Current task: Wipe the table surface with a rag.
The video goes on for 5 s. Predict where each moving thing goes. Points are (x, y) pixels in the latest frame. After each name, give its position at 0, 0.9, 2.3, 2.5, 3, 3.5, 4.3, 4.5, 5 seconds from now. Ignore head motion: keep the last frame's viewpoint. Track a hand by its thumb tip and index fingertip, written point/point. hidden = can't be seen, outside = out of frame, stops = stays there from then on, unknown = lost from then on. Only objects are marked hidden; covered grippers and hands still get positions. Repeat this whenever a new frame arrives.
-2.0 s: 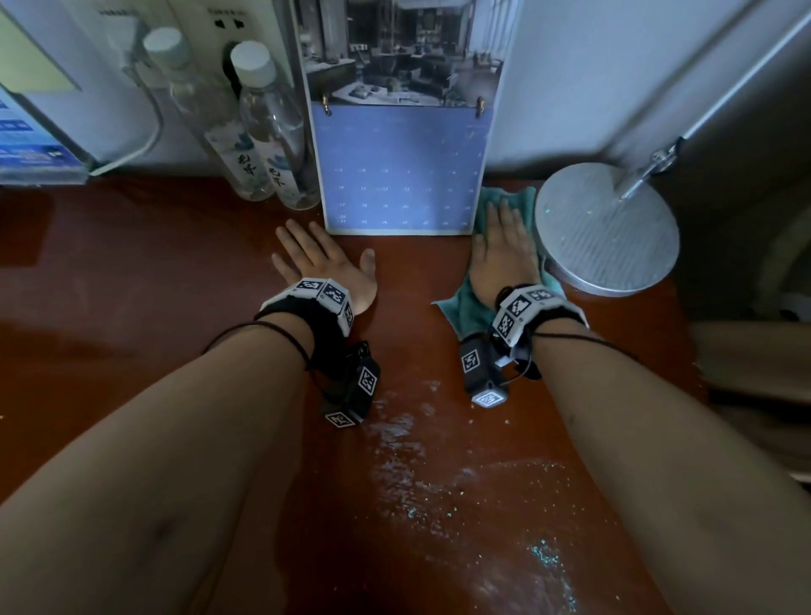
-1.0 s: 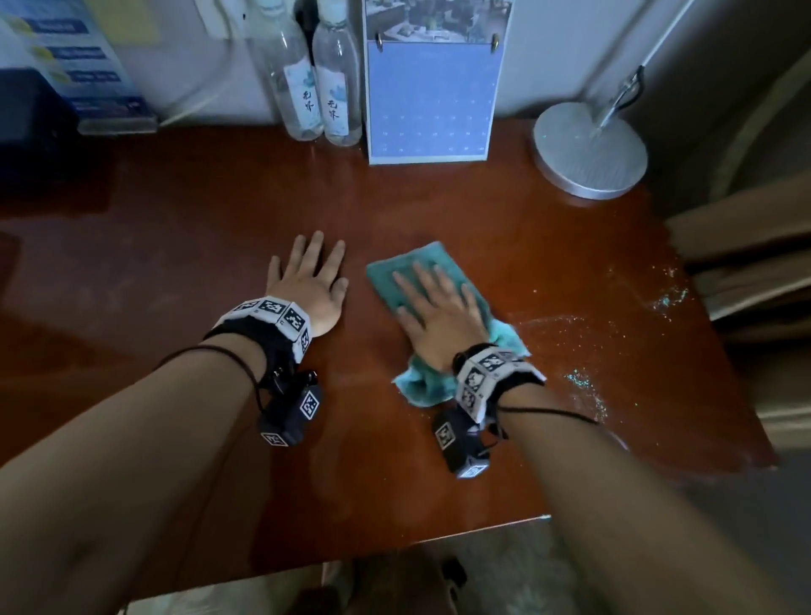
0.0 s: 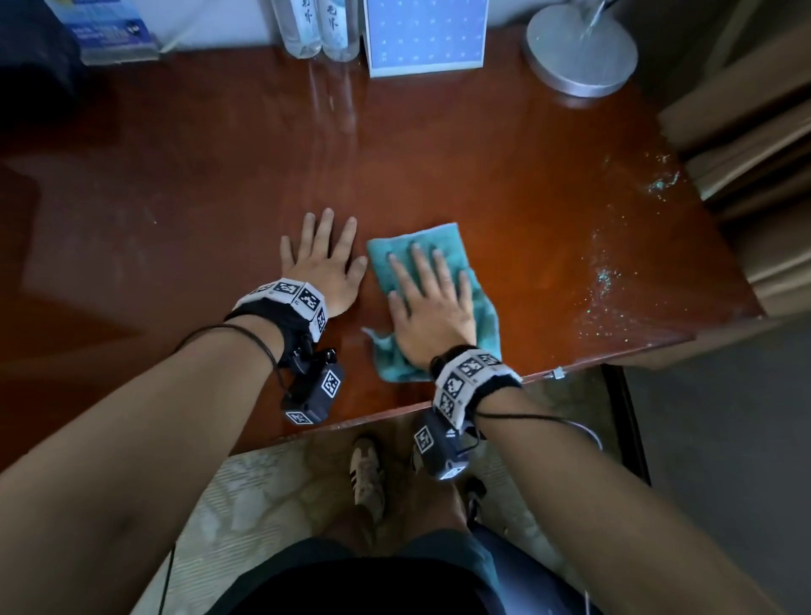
teal cleaning rag: (431, 302) (518, 320) (608, 298) (651, 262) (565, 234) (568, 190) (610, 135) stops
left hand: (360, 254)/(350, 219) (369, 266)/(341, 219) (557, 213)/(542, 184) (534, 186)/(514, 165) (502, 152)/(492, 144) (516, 145)/(509, 114) (528, 128)/(503, 101) stops
right hand: (394, 292)/(394, 253) (492, 298)/(495, 260) (573, 273)/(563, 243) (631, 237)/(627, 206) (533, 219)/(516, 192) (530, 170)/(523, 138) (625, 97)/(644, 80) (622, 110)/(639, 85) (616, 102)/(638, 82)

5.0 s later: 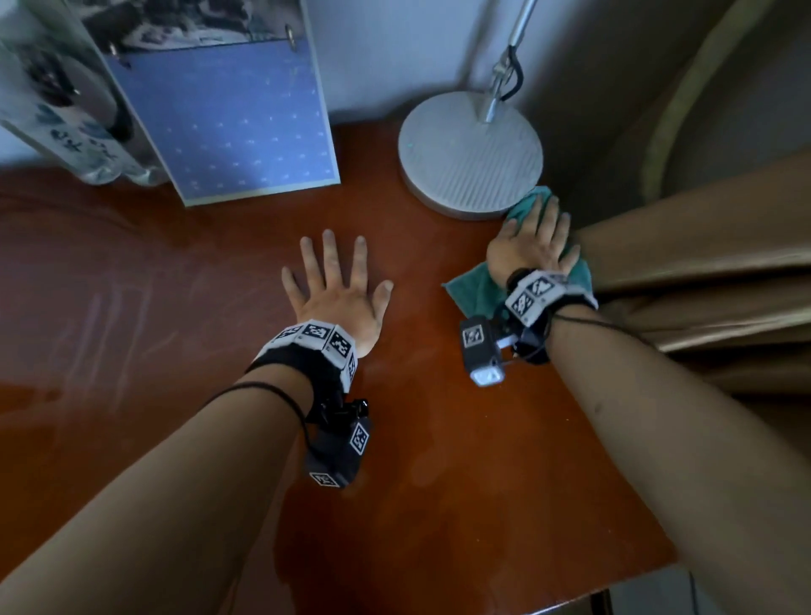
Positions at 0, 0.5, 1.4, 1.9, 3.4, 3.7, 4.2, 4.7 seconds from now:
teal cleaning rag: (517, 266) (553, 349) (598, 515) (502, 528) (607, 508) (609, 490) (734, 557) outside
left hand: (386, 277)/(358, 238) (386, 280)/(359, 239) (475, 379)/(470, 325) (415, 399)/(418, 345) (438, 465)/(440, 401) (435, 408)/(405, 372) (668, 509)/(616, 477) (633, 576)/(622, 586)
right hand: (515, 224)/(544, 197) (536, 310)/(561, 276) (599, 506)/(642, 478) (478, 501)/(488, 449) (654, 511)/(678, 478) (661, 444)/(652, 426) (753, 430)/(670, 411) (686, 607)/(647, 489)

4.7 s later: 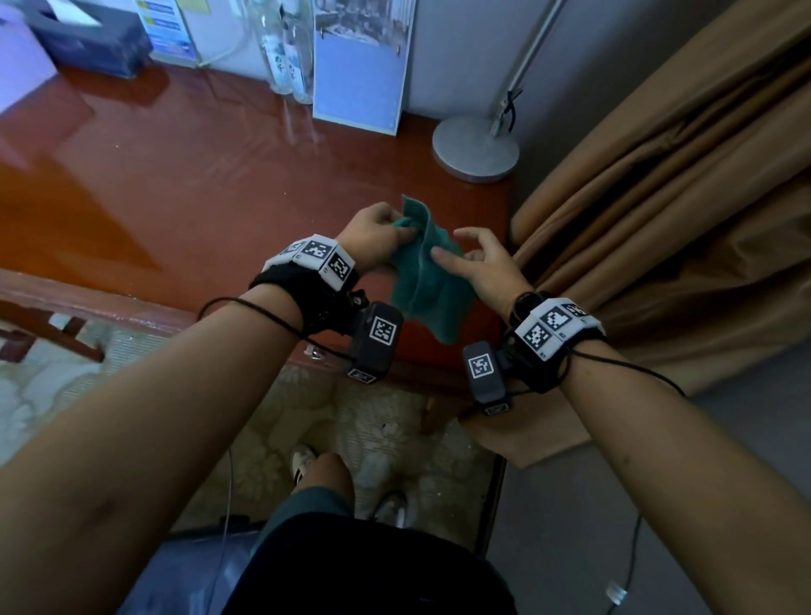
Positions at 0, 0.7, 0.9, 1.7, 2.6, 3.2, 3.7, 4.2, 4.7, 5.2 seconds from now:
teal cleaning rag: (430, 269) (415, 309) (413, 305) (396, 290) (334, 283) (289, 237) (319, 187) (374, 183) (331, 165) (239, 135)
left hand: (416, 232)/(410, 232) (381, 265)/(367, 238) (444, 299)/(440, 272) (436, 306)/(434, 277) (383, 288)/(368, 258) (336, 241)/(305, 215) (356, 204)/(350, 179) (409, 197)/(403, 177) (368, 175)/(366, 161) (280, 142)/(272, 123)
right hand: (429, 243)/(449, 237) (477, 291)/(492, 271) (479, 304)/(486, 279) (451, 305)/(455, 277) (453, 302)/(462, 276) (441, 249)/(452, 227) (430, 223)/(439, 202) (429, 202)/(436, 184) (375, 176)/(378, 154) (371, 174)/(382, 155)

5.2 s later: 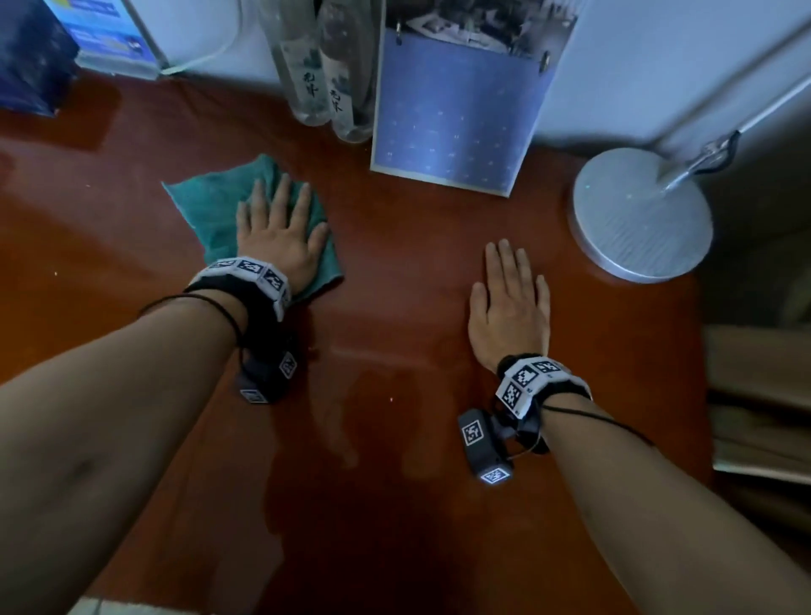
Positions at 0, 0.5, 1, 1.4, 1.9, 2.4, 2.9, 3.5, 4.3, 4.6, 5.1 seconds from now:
teal cleaning rag: (258, 228) (244, 216) (306, 325) (396, 412) (402, 481) (323, 523) (225, 529) (41, 502) outside (154, 436) (215, 363)
left hand: (324, 228)/(306, 189) (307, 226)/(295, 184) (361, 342)/(355, 289) (468, 451)/(465, 394) (479, 525)/(466, 453) (413, 544)/(397, 473) (297, 532)/(289, 463) (119, 502)/(117, 435) (77, 481)/(79, 416) (210, 474)/(232, 419) (279, 406)/(299, 354)
right hand: (482, 284)/(495, 244) (484, 283)/(494, 246) (507, 375)/(511, 332) (489, 432)/(493, 385) (503, 471)/(511, 421) (495, 488)/(508, 434) (467, 497)/(484, 440) (285, 486)/(305, 426) (231, 482)/(246, 426) (301, 443)/(318, 393) (323, 352)/(335, 307)

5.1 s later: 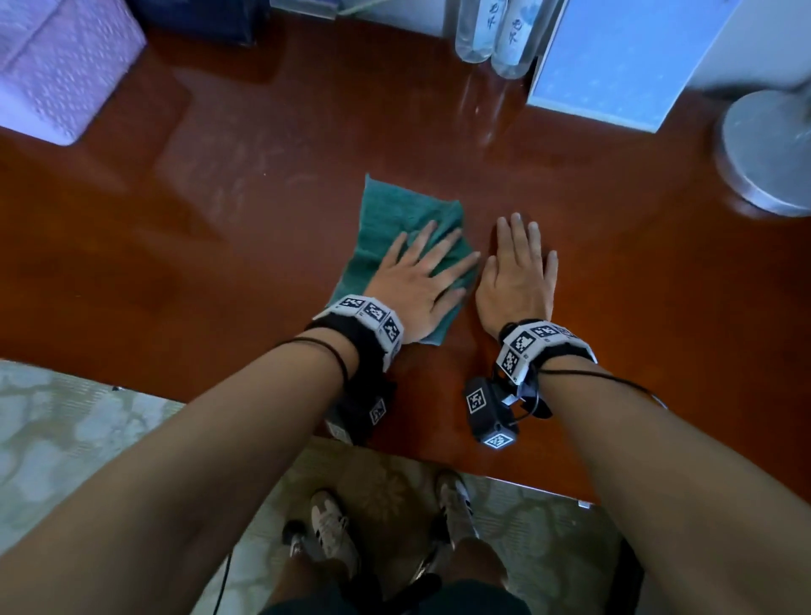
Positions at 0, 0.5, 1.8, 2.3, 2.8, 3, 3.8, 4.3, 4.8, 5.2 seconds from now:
teal cleaning rag: (403, 259) (334, 206) (291, 95) (277, 86) (283, 57) (281, 56) (335, 155) (238, 130) (132, 138) (237, 184)
left hand: (463, 296)/(473, 257) (392, 225)/(377, 183) (335, 97)/(317, 68) (321, 87)/(314, 54) (327, 66)/(320, 30) (325, 65)/(311, 27) (377, 181)/(385, 145) (286, 139)/(280, 107) (183, 143)/(170, 106) (282, 199)/(295, 161)
right hand: (495, 256)/(505, 218) (483, 226)/(496, 189) (489, 128)/(500, 97) (411, 111)/(417, 75) (345, 99)/(361, 68) (347, 100)/(364, 67) (415, 142)/(435, 110) (354, 152)/(373, 118) (348, 154)/(363, 122) (353, 196)/(375, 160)

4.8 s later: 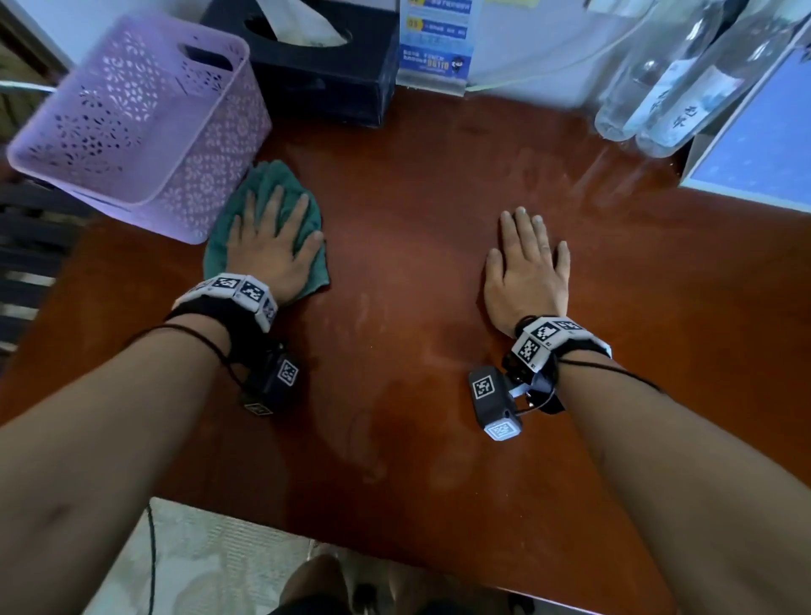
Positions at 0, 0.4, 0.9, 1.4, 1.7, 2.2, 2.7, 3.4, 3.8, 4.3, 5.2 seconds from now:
teal cleaning rag: (266, 233) (384, 287) (333, 315) (289, 327) (404, 419) (472, 466) (522, 510) (470, 511) (578, 537) (612, 523) (117, 424)
left hand: (315, 236)/(300, 196) (433, 303)/(441, 258) (384, 339)/(395, 292) (349, 350)/(360, 302) (450, 452)/(472, 397) (536, 513)/(549, 448) (515, 423)/(532, 383) (444, 405)/(454, 351) (445, 407)/(453, 353) (444, 408)/(454, 352) (61, 327)/(60, 345)
right hand: (498, 249)/(509, 212) (508, 298)/(530, 257) (440, 333)/(466, 293) (503, 395)/(534, 354) (565, 423)/(597, 379) (619, 471)/(647, 429) (594, 474)/(629, 424) (423, 488)/(458, 434) (539, 501)/(586, 472) (583, 495)/(630, 468) (70, 420)/(106, 369)

